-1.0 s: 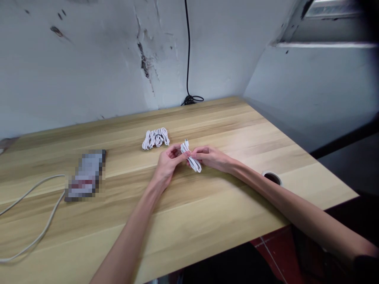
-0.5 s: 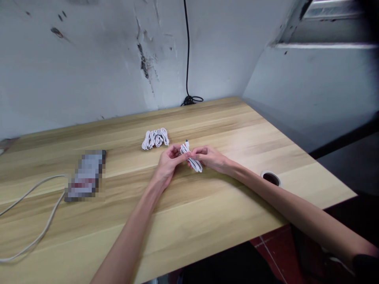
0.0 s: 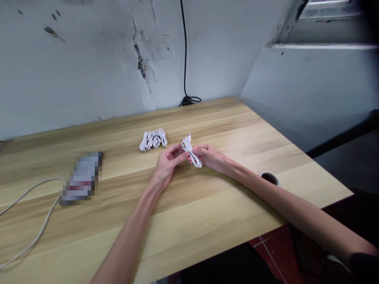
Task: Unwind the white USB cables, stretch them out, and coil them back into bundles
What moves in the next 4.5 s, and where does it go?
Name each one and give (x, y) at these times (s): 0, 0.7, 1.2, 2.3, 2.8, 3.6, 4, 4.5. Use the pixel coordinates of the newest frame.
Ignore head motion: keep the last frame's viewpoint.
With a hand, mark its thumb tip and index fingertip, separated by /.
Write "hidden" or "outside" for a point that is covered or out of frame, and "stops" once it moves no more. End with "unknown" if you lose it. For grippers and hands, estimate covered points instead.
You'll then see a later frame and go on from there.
white USB cable: (191, 151) (190, 154) (189, 156) (189, 155) (189, 156) (186, 152) (186, 150) (197, 136)
left hand: (189, 155)/(187, 145) (189, 156)/(187, 144) (191, 157)/(188, 146) (190, 157)/(187, 145) (191, 157)/(188, 146) (187, 153)/(183, 145) (187, 152)/(183, 144) (179, 147)/(181, 145)
right hand: (192, 152)/(189, 156) (192, 155)/(191, 158) (193, 157)/(191, 161) (192, 156)/(190, 160) (192, 157)/(190, 160) (190, 153)/(185, 158) (187, 161)/(181, 154) (197, 140)/(196, 136)

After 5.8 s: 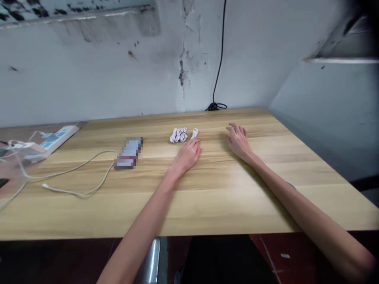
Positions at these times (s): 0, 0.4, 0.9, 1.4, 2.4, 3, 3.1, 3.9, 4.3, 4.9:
white USB cable: (194, 135) (193, 136) (200, 141) (205, 145) (206, 154) (204, 153) (204, 151) (212, 136) (209, 139) (207, 140)
left hand: (200, 149)/(203, 143) (198, 149)/(200, 146) (200, 150)/(202, 149) (202, 147)/(203, 143) (207, 152)/(207, 151) (205, 148)/(203, 150) (204, 146)/(202, 149) (195, 138)/(195, 139) (204, 139)/(203, 135) (197, 139)/(197, 134)
right hand: (228, 136)/(225, 129) (227, 137)/(223, 130) (226, 137)/(221, 133) (209, 151)/(205, 137) (211, 151)/(209, 150) (208, 154)/(206, 151) (209, 153)/(207, 150) (217, 137)/(218, 140) (216, 141)/(212, 139) (213, 143)/(212, 140)

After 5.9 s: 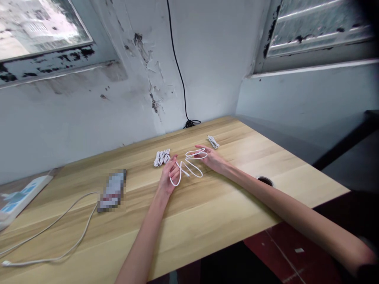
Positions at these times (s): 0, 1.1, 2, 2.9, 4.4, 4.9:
white USB cable: (189, 165) (196, 172) (195, 171) (194, 169) hidden (192, 211)
left hand: (176, 160)/(176, 158) (181, 161)/(185, 158) (186, 167)/(190, 158) (187, 168)/(187, 170) unknown

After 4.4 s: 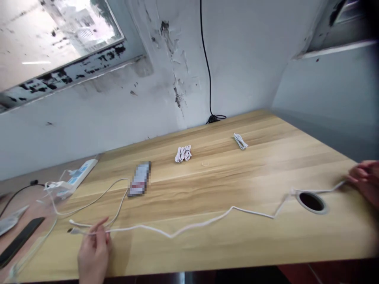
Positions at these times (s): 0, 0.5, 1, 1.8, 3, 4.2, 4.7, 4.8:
white USB cable: hidden (211, 211) (217, 214) (243, 228) (243, 230) (232, 217) stops

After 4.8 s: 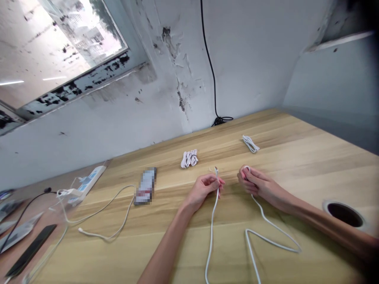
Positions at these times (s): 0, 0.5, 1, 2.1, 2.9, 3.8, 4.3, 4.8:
white USB cable: (247, 231) (219, 218) (216, 215) (228, 211) (235, 214) (239, 205) (246, 197) (250, 193)
left hand: (221, 183)/(223, 184) (216, 177)/(216, 178) stops
right hand: (244, 170)/(246, 181) (253, 197)/(245, 185) (237, 189)/(240, 196) (244, 166)/(242, 172) (234, 189)/(247, 192) (239, 188)/(239, 188) (243, 170)/(243, 181) (244, 167)/(247, 175)

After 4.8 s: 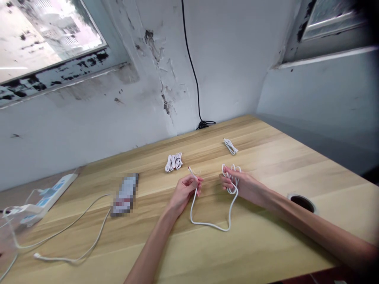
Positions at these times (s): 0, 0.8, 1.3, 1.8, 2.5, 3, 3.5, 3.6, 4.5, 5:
white USB cable: (230, 193) (233, 203) (236, 202) (235, 202) (230, 185) (231, 188) (229, 193) (229, 194) (229, 194) (230, 187)
left hand: (200, 181)/(201, 182) (194, 177)/(196, 177) (191, 176)/(192, 175) (182, 174)/(186, 173) (197, 177)/(196, 182) (200, 182)/(199, 181) (205, 188)/(202, 183) (207, 189)/(205, 180) (227, 195)/(221, 198) (220, 191)/(213, 202)
right hand: (224, 169)/(227, 176) (221, 193)/(239, 209) (225, 186)/(235, 206) (226, 195)/(239, 208) (228, 169)/(231, 181) (222, 178)/(227, 187) (222, 179)/(225, 193) (221, 181)/(221, 192) (219, 188)/(220, 190) (219, 174)/(224, 181)

